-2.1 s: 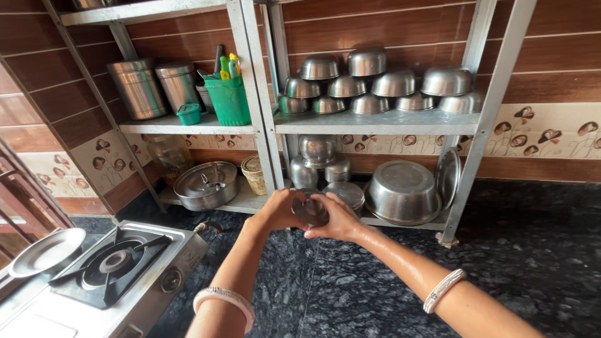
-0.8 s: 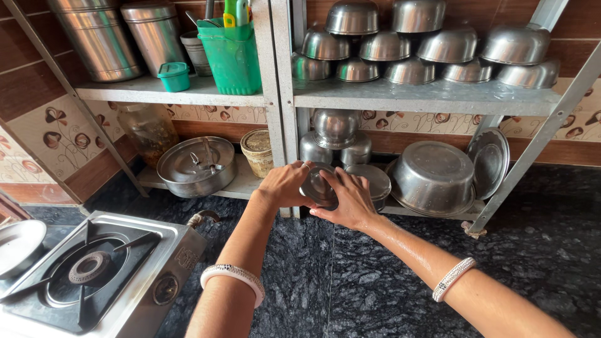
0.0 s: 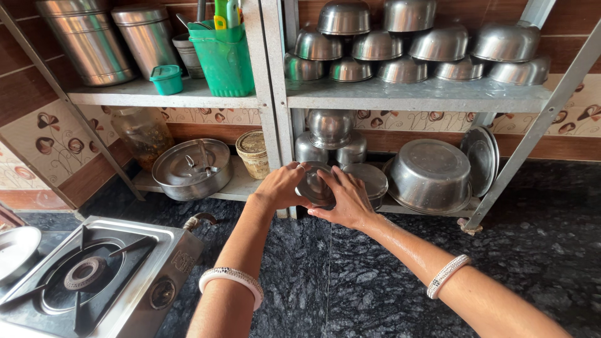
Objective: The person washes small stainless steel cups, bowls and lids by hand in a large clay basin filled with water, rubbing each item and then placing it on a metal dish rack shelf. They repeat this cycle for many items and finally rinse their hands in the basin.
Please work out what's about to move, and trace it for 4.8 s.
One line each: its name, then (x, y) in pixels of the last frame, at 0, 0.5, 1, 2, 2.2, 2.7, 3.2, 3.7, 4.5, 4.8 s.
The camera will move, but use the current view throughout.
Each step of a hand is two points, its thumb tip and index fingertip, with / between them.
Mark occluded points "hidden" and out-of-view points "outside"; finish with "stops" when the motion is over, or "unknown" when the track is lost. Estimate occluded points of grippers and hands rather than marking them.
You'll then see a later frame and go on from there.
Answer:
left hand: (306, 209)/(307, 164) (311, 208)/(309, 163) (312, 208)/(309, 163) (310, 209)/(316, 168) (308, 210)/(316, 168) (306, 204)/(302, 180) (304, 197)/(302, 182) (304, 199)/(304, 183) (302, 210)/(301, 197) (305, 199)/(305, 195)

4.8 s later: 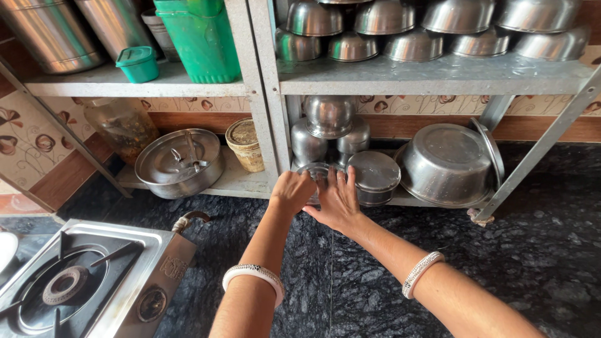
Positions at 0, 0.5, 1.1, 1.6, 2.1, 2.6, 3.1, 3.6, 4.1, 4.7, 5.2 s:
flat steel plates: (489, 151) (489, 151) (489, 151) (486, 155) (483, 159) (486, 167) (490, 166) (485, 170) (496, 166) (500, 153) (512, 160)
left hand: (301, 192)/(301, 188) (310, 210)/(306, 190) (388, 178)/(375, 155) (477, 188)/(458, 152) (477, 186)/(464, 147) (474, 187)/(468, 144) (476, 186)/(469, 146) (473, 190)/(466, 152) (476, 192)/(468, 141) (467, 197)/(464, 144) (448, 224)/(459, 179)
right hand: (306, 209)/(321, 174) (317, 217)/(317, 181) (418, 177)/(407, 144) (480, 167)/(473, 125) (478, 151)/(476, 120) (480, 142)/(486, 113) (478, 144)/(489, 109) (470, 151)/(480, 126) (473, 149)/(482, 142) (486, 160)/(483, 146) (497, 207)/(476, 176)

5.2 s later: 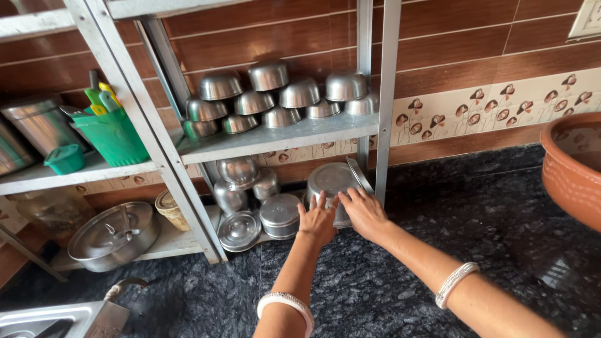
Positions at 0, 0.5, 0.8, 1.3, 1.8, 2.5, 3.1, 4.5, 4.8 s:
left hand: (334, 232)/(335, 196) (317, 158)/(318, 144) (310, 117)/(313, 86) (311, 100)/(314, 79) (313, 103)/(319, 79) (325, 128)/(328, 123) (271, 137)/(275, 134) (241, 120)/(229, 83) (240, 122)/(230, 84)
right hand: (359, 211)/(342, 192) (349, 160)/(335, 141) (341, 112)/(330, 82) (354, 99)/(332, 73) (345, 107)/(328, 73) (350, 132)/(347, 112) (294, 133)/(284, 123) (253, 110)/(249, 82) (254, 115)/(249, 88)

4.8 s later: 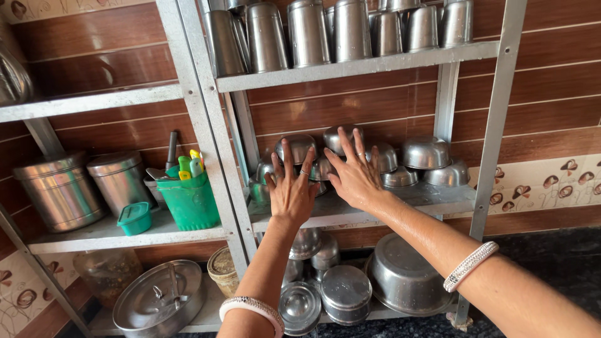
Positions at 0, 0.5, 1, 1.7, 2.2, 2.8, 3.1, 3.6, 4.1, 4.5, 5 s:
left hand: (316, 187)/(312, 149) (321, 190)/(311, 151) (341, 230)/(334, 187) (445, 290)/(436, 238) outside outside outside outside outside outside/(582, 326) outside
right hand: (331, 179)/(327, 152) (329, 192)/(325, 166) (355, 230)/(351, 204) (497, 294)/(494, 299) outside outside outside outside outside outside/(599, 318) outside

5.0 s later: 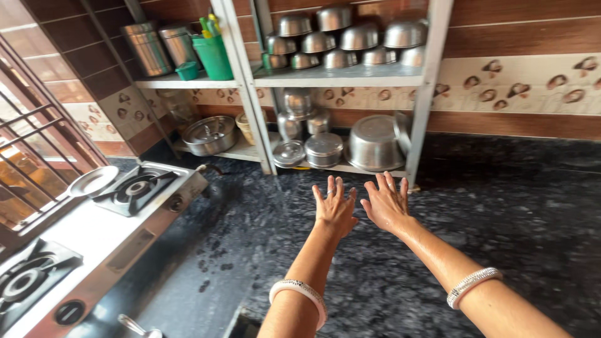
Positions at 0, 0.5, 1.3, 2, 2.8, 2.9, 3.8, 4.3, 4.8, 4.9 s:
left hand: (355, 222)/(352, 187) (294, 214)/(292, 182) (332, 239)/(333, 207) (456, 308)/(467, 267) outside outside outside (564, 272)/(582, 216) (369, 240)/(376, 194) (342, 237)/(348, 193)
right hand: (365, 202)/(368, 185) (310, 203)/(316, 189) (338, 238)/(346, 219) (473, 310)/(493, 277) outside outside outside (577, 235)/(594, 197) (380, 217)/(393, 187) (354, 217)/(366, 188)

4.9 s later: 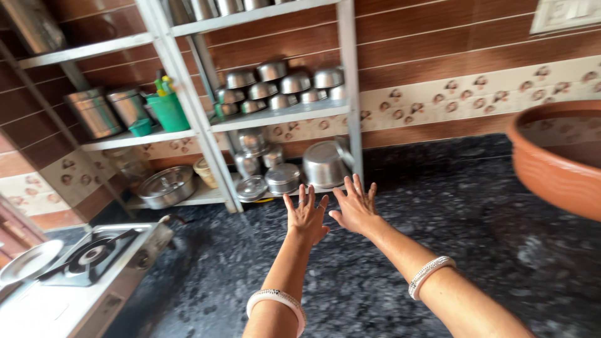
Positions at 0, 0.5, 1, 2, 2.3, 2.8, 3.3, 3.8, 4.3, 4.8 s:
left hand: (327, 232)/(324, 195) (269, 243)/(268, 211) (285, 224)/(282, 195) (466, 182)/(467, 150) (525, 157)/(524, 127) (549, 154)/(545, 145) (547, 148)/(545, 140) (526, 149)/(522, 139) (550, 170)/(539, 146) (562, 183)/(537, 161)
right hand: (333, 215)/(337, 190) (273, 231)/(274, 208) (288, 209)/(289, 190) (476, 174)/(481, 157) (541, 152)/(545, 133) (568, 156)/(558, 156) (563, 151)/(549, 145) (529, 154)/(520, 153) (569, 161)/(544, 154) (578, 170)/(551, 162)

